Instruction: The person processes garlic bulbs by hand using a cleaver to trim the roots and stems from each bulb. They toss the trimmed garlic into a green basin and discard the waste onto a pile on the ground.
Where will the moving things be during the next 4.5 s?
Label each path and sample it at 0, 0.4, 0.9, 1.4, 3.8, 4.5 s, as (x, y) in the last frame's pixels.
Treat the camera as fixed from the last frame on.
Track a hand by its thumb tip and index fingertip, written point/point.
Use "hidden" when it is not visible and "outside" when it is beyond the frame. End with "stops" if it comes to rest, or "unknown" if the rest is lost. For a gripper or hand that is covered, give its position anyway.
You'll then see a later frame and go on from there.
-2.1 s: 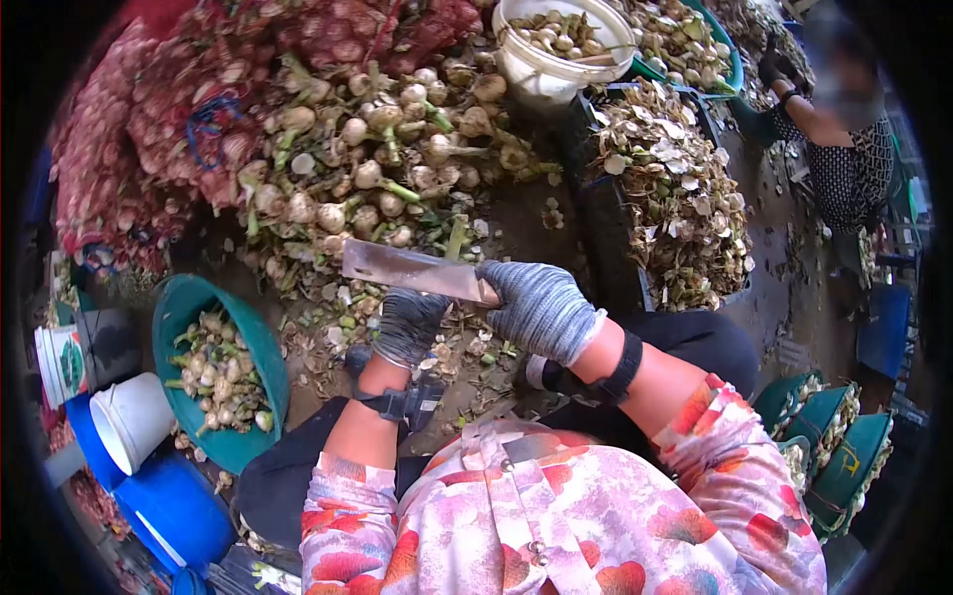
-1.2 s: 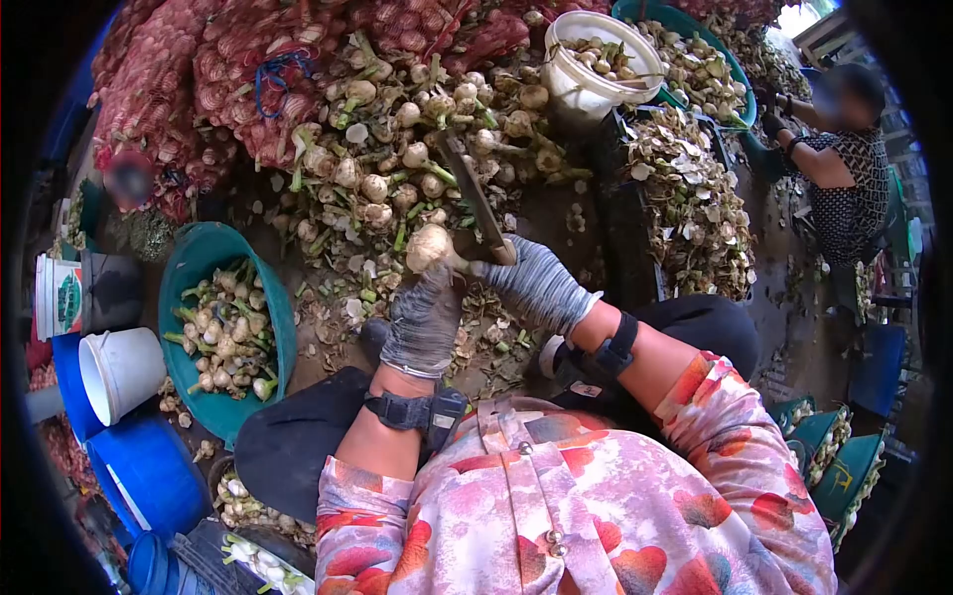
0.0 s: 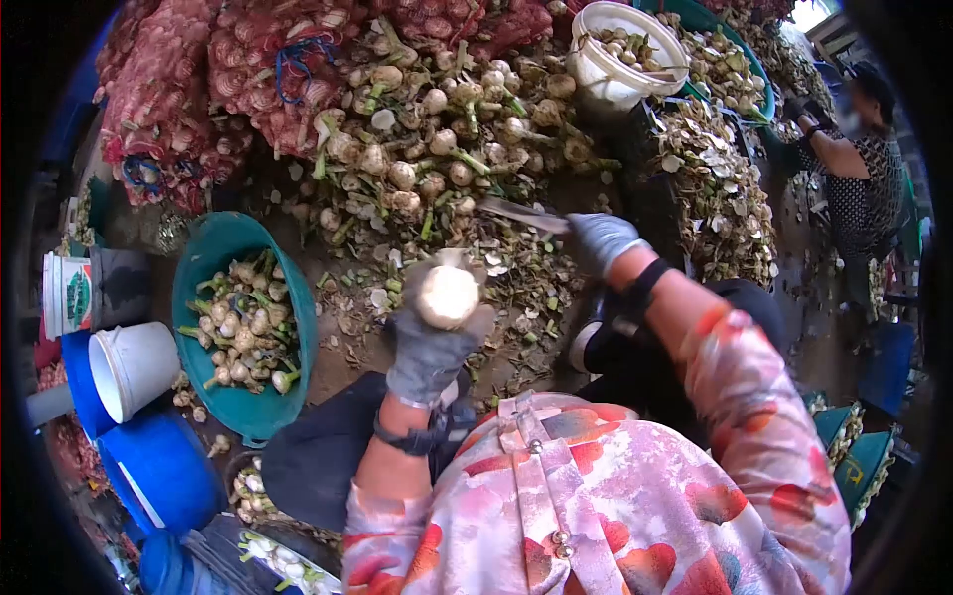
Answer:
cleaver: (524, 216) (508, 147) (571, 119) (500, 192) (527, 185) (506, 186)
garlic bulb with stem: (442, 143) (442, 143) (440, 146) (475, 187) hidden hidden
garlic bulb with stem: (402, 174) (402, 174) (402, 174) (402, 174) (402, 174) (460, 206)
left hand: (449, 291)/(426, 260) (344, 195)/(344, 183) (467, 166)/(434, 165) (478, 225)/(486, 200) (355, 207)/(356, 203) (443, 227)/(445, 218)
right hand: (553, 242)/(553, 237) (549, 213)/(553, 198) (569, 188)/(576, 180) (563, 232)/(565, 216) (548, 238)/(554, 229) (543, 242)/(548, 230)

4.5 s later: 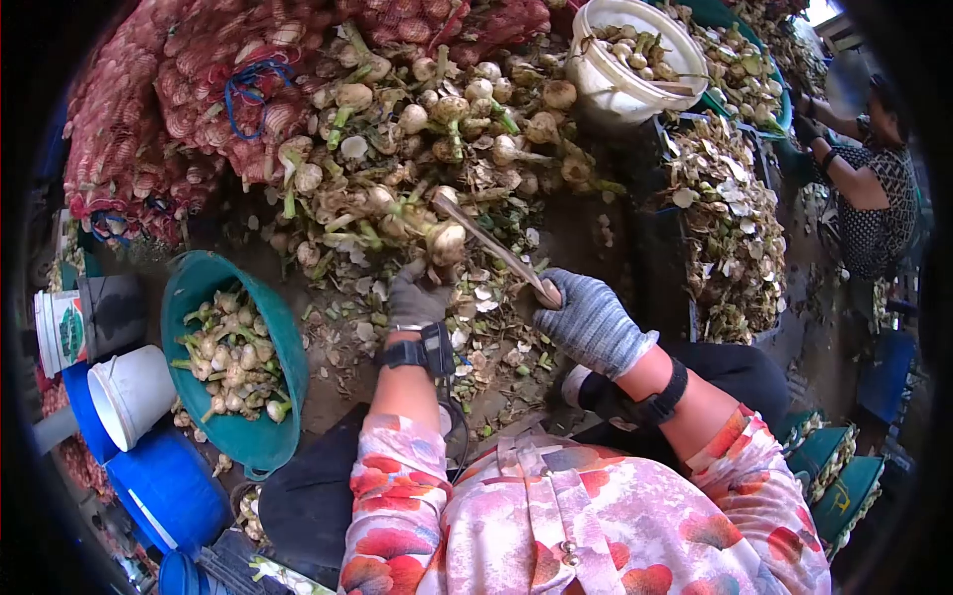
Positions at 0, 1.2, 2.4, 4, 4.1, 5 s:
cleaver: (491, 245) (691, 144) (506, 286) (456, 359) (454, 370) (491, 262)
garlic bulb with stem: (445, 239) hidden (474, 350) (476, 303) (474, 310) (426, 355)
left hand: (427, 265)/(430, 252) (601, 244)/(609, 223) (488, 366)/(477, 339) (496, 348)/(484, 311) (491, 351)/(478, 316) (475, 368)/(407, 319)
right hand: (532, 316)/(539, 298) (643, 204)/(627, 219) (512, 342)/(529, 318) (548, 382)/(545, 353) (547, 386)/(545, 360) (552, 320)/(558, 299)

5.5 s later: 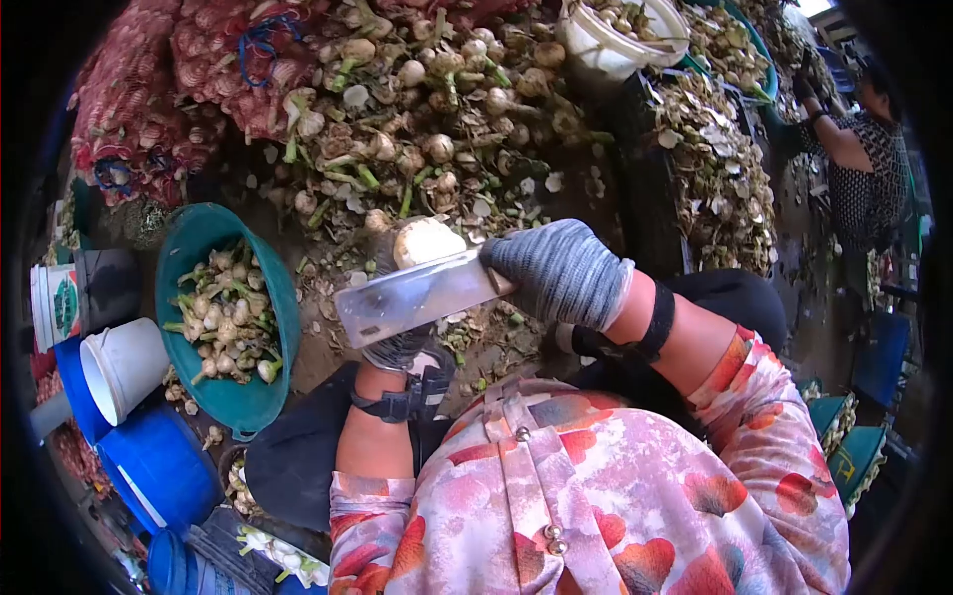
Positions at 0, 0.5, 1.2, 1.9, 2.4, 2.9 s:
cleaver: (417, 295) (492, 164) (478, 172) (453, 272) (522, 171) (452, 219)
garlic bulb with stem: (427, 244) (269, 265) hidden hidden hidden hidden
garlic bulb with stem: (377, 222) (377, 222) (387, 213) (476, 222) (480, 254) (480, 267)
left hand: (442, 290)/(425, 251) (292, 289)/(289, 256) (402, 231)/(379, 214) (473, 265)/(471, 233) (507, 286)/(453, 224) (465, 267)/(462, 234)
right hand: (510, 282)/(503, 268) (540, 214)/(542, 204) (521, 221)/(525, 200) (536, 277)/(532, 260) (555, 221)/(556, 217) (499, 284)/(503, 239)

